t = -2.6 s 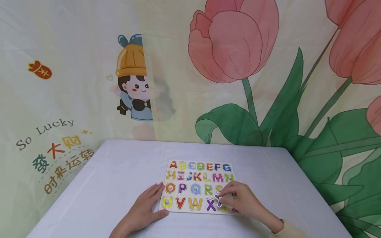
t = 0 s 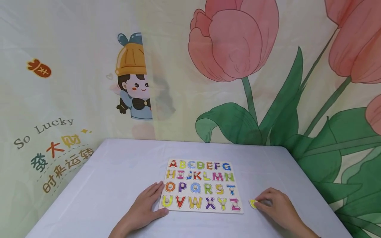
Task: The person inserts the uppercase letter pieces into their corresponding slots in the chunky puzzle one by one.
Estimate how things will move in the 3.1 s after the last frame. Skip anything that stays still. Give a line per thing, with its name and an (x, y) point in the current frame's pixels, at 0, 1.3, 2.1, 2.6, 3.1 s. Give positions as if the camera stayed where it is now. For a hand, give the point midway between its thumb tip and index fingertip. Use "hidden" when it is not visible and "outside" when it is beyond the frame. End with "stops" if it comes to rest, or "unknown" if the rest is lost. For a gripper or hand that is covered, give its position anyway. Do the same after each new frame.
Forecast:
yellow letter B piece: (255, 204) (195, 167) (182, 165) stops
right hand: (253, 205) (193, 167) (180, 164) (179, 165) (183, 160)

